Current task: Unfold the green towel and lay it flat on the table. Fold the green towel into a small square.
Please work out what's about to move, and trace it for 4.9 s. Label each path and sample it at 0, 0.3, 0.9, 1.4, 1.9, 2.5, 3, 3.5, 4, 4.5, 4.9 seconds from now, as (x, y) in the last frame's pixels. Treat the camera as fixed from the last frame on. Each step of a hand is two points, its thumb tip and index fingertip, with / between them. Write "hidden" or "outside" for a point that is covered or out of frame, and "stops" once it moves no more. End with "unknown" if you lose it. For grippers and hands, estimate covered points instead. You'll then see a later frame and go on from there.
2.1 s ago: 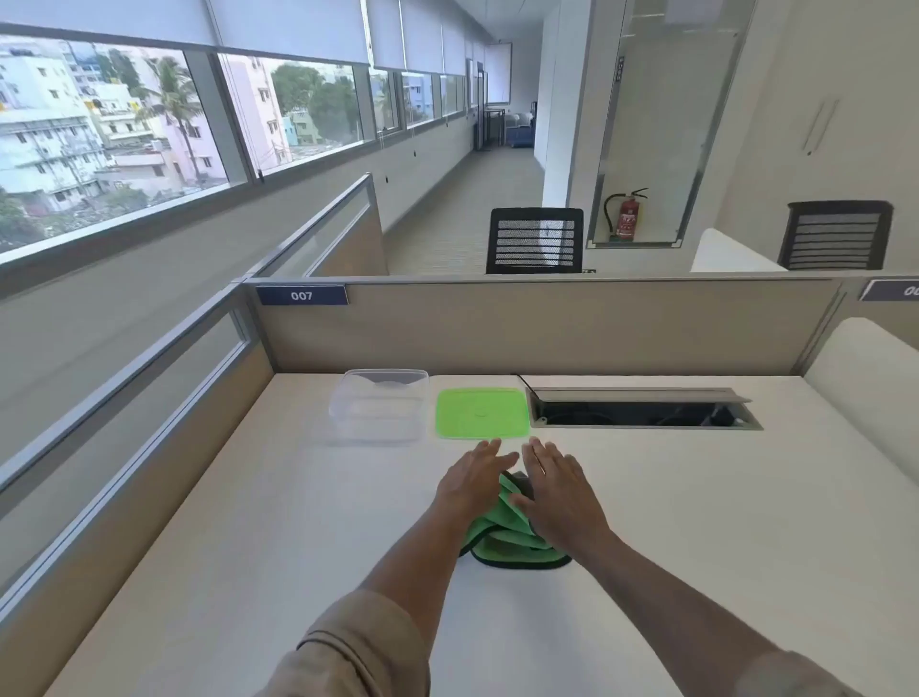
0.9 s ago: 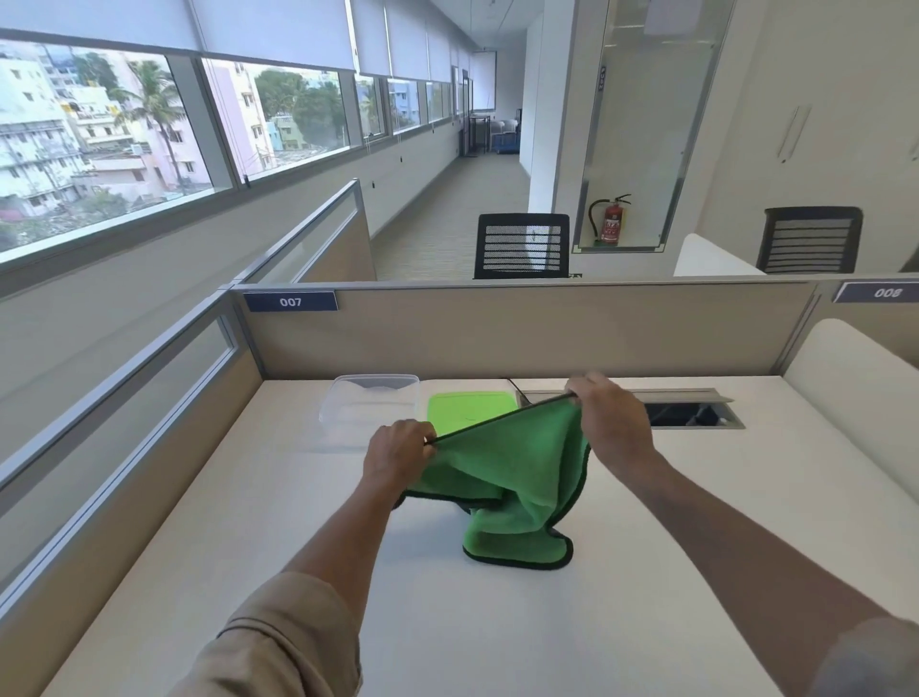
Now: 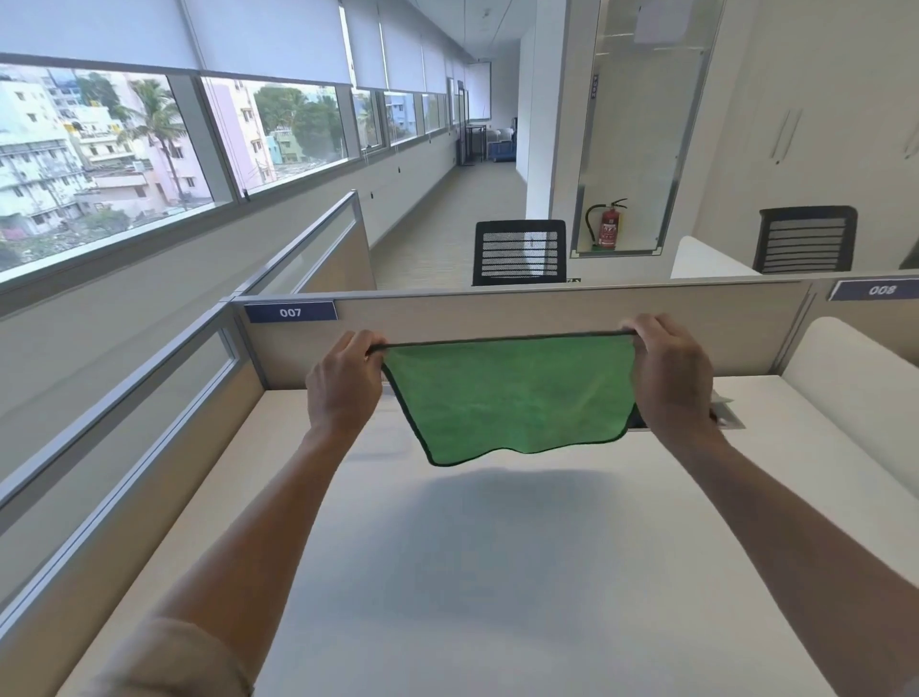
green towel with black trim: (510, 395) (516, 516) (523, 549) (524, 533) (520, 522) (521, 527) (518, 525) (509, 518) (535, 515) (552, 518) (559, 518)
left hand: (376, 359)/(381, 354) (380, 511)/(386, 502) (396, 522)/(396, 510) (413, 480)/(404, 465) (420, 470)/(412, 460) (426, 485)/(409, 493) (431, 498)/(416, 498) (419, 482)/(413, 479) (475, 450)/(460, 435) (556, 467)/(542, 451) (583, 486)/(568, 470)
right hand: (653, 353)/(630, 334) (661, 504)/(645, 492) (645, 533)/(650, 532) (628, 488)/(632, 490) (613, 471)/(617, 474) (467, 530)/(467, 518) (427, 601)/(421, 578) (424, 553)/(414, 530) (472, 493)/(473, 502) (580, 522)/(583, 533) (609, 544)/(613, 551)

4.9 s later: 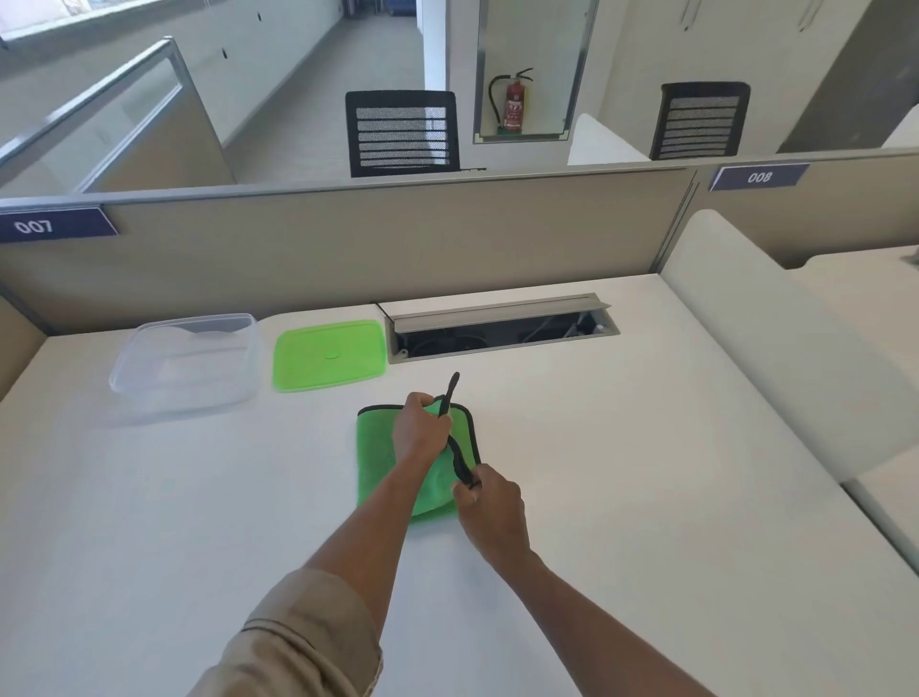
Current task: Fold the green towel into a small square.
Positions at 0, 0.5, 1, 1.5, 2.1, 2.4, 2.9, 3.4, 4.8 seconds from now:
green towel with black trim: (416, 460) (420, 461) (418, 460) (418, 460) (413, 462) (413, 463) (417, 450) (419, 438) (411, 429)
left hand: (444, 421)/(430, 403) (447, 419)/(458, 431) (413, 509)/(408, 482) (401, 526)/(403, 487) (387, 524)/(389, 493) (357, 533)/(379, 486) (365, 484)/(367, 476) (363, 428)/(359, 453) (424, 446)/(413, 409)
right hand: (462, 489)/(466, 495) (487, 500)/(479, 468) (466, 526)/(461, 482) (467, 535)/(460, 491) (478, 506)/(455, 488) (463, 493)/(455, 476) (457, 463)/(467, 445) (460, 412)/(472, 412) (423, 405)/(426, 383)

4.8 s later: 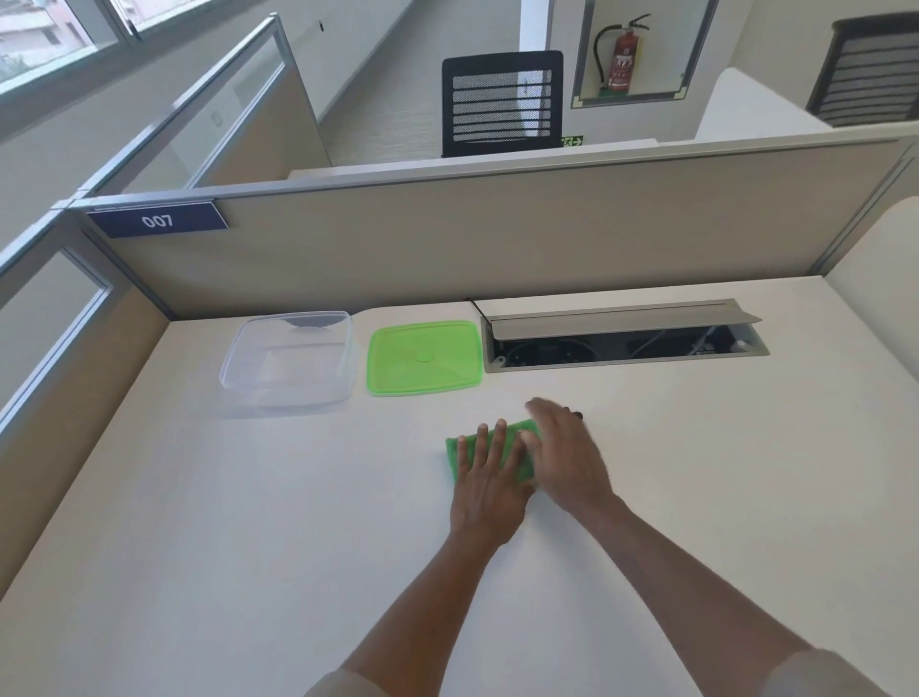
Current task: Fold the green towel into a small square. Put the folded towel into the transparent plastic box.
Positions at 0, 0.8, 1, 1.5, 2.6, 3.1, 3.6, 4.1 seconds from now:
green towel with black trim: (511, 453) (511, 453) (511, 453) (513, 460) (446, 453) (318, 399) (262, 337) (286, 344)
left hand: (526, 479)/(514, 433) (496, 465)/(487, 428) (480, 462)/(471, 427) (473, 461)/(433, 459) (390, 450)/(392, 460) (258, 396)/(245, 407) (197, 336)/(210, 333) (226, 339)/(240, 333)
right hand: (530, 435)/(533, 408) (519, 457)/(531, 425) (525, 452)/(540, 426) (553, 452)/(585, 431) (490, 448)/(515, 434) (368, 394)/(393, 392) (312, 333)/(329, 328) (324, 341)/(334, 326)

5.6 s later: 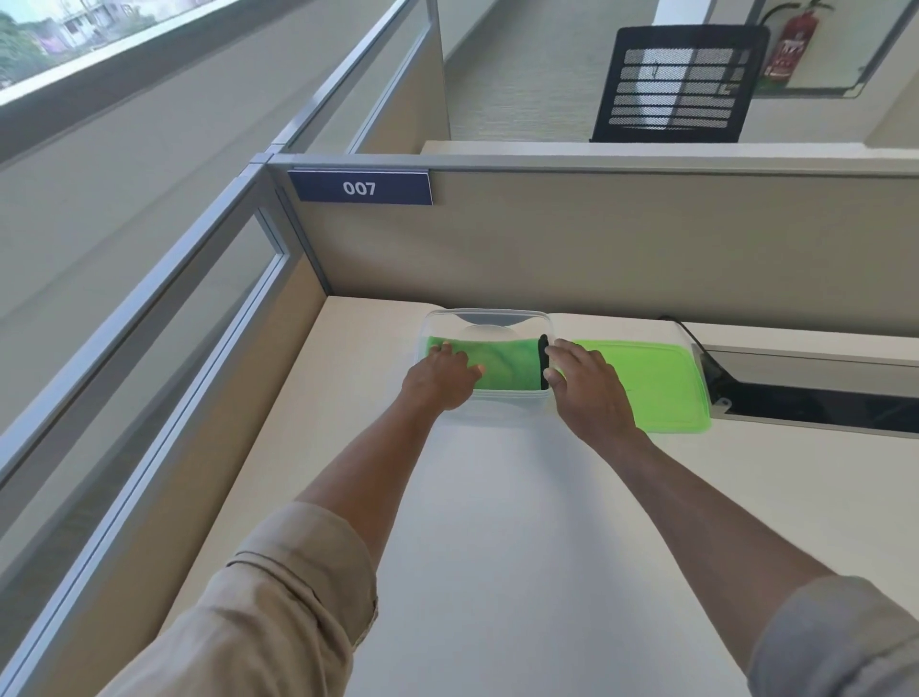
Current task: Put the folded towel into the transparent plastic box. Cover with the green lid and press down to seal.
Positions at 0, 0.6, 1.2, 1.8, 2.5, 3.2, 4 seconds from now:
green plastic lid: (636, 385) (636, 385) (631, 388) (646, 369) (633, 329) (503, 335) (486, 347)
left hand: (470, 365)/(456, 366) (593, 395)/(606, 370) (574, 450)/(593, 447) (586, 401)/(604, 400) (547, 318)/(547, 304) (435, 340)/(430, 306) (430, 338)/(415, 316)
right hand: (556, 371)/(554, 353) (651, 421)/(649, 397) (699, 445)/(690, 429) (745, 414)/(726, 396) (730, 350)/(739, 357) (563, 331)/(578, 308) (538, 348)/(557, 318)

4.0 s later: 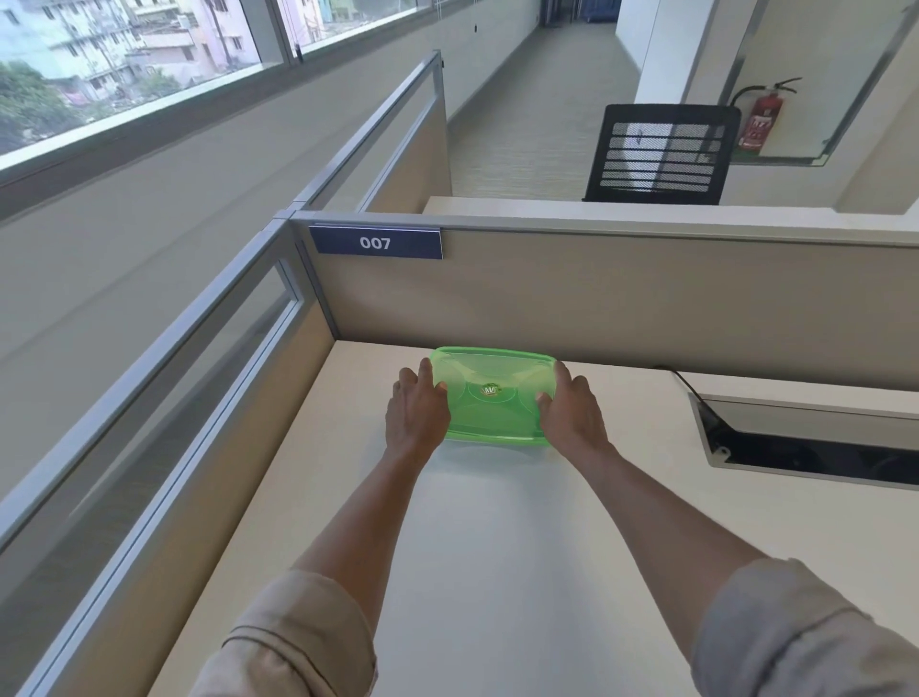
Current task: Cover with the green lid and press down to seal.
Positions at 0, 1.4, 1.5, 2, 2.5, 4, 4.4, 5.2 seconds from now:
left hand: (438, 385)/(424, 363) (435, 385)/(426, 352) (434, 385)/(426, 352) (434, 384)/(426, 351) (431, 384)/(426, 353) (432, 342)/(432, 362) (432, 342)/(431, 366) (463, 378)/(452, 356)

